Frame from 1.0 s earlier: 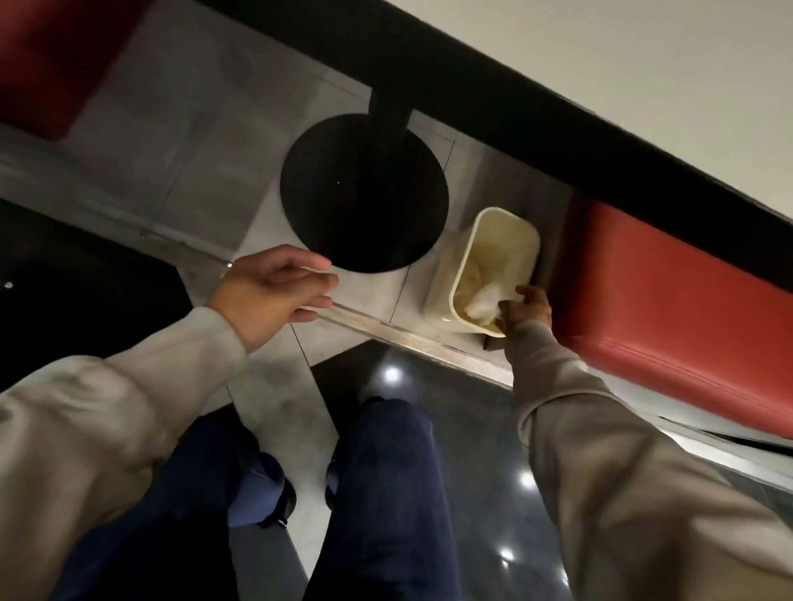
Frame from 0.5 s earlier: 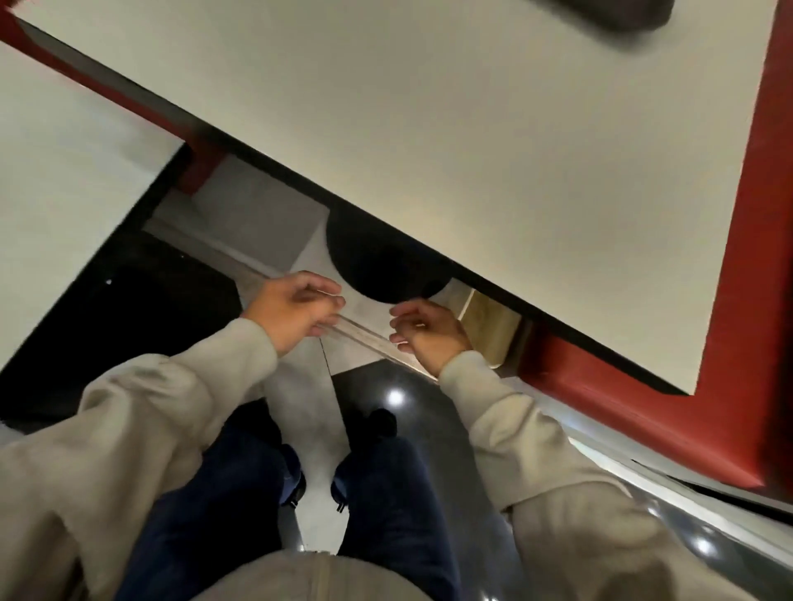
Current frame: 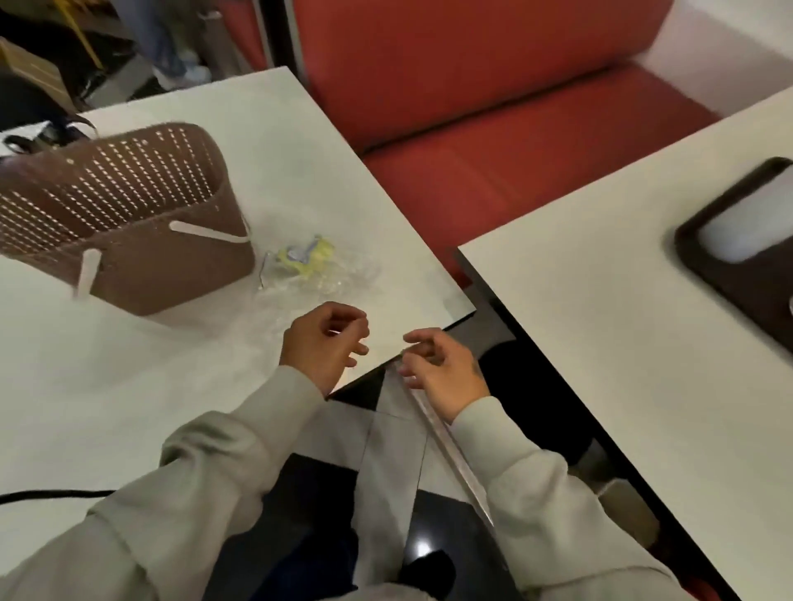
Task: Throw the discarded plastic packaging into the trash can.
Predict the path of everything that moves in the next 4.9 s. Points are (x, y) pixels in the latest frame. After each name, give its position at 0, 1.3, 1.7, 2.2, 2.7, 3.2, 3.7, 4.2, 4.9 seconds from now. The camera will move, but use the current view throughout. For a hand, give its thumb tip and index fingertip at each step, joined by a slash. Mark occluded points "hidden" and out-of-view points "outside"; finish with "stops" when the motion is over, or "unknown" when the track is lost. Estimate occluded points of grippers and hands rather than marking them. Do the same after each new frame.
clear plastic packaging with yellow and blue label: (312, 264) (451, 231) (546, 277) (627, 322) (646, 314) (712, 337) (681, 318) (663, 342) (674, 333)
left hand: (362, 323)/(365, 319) (379, 295)/(376, 283) (499, 186)/(505, 169) (640, 252)/(639, 246) (611, 243)/(617, 261) (667, 398)/(652, 382) (618, 369)/(604, 345) (692, 361)/(670, 321) (673, 343)/(666, 301)
right hand: (406, 358)/(402, 342) (490, 249)/(509, 234) (595, 286)/(611, 258) (637, 319)/(682, 324) (647, 324)/(700, 336) (744, 301)/(732, 291) (637, 313)/(634, 299) (615, 361)/(620, 331) (648, 340)/(668, 307)

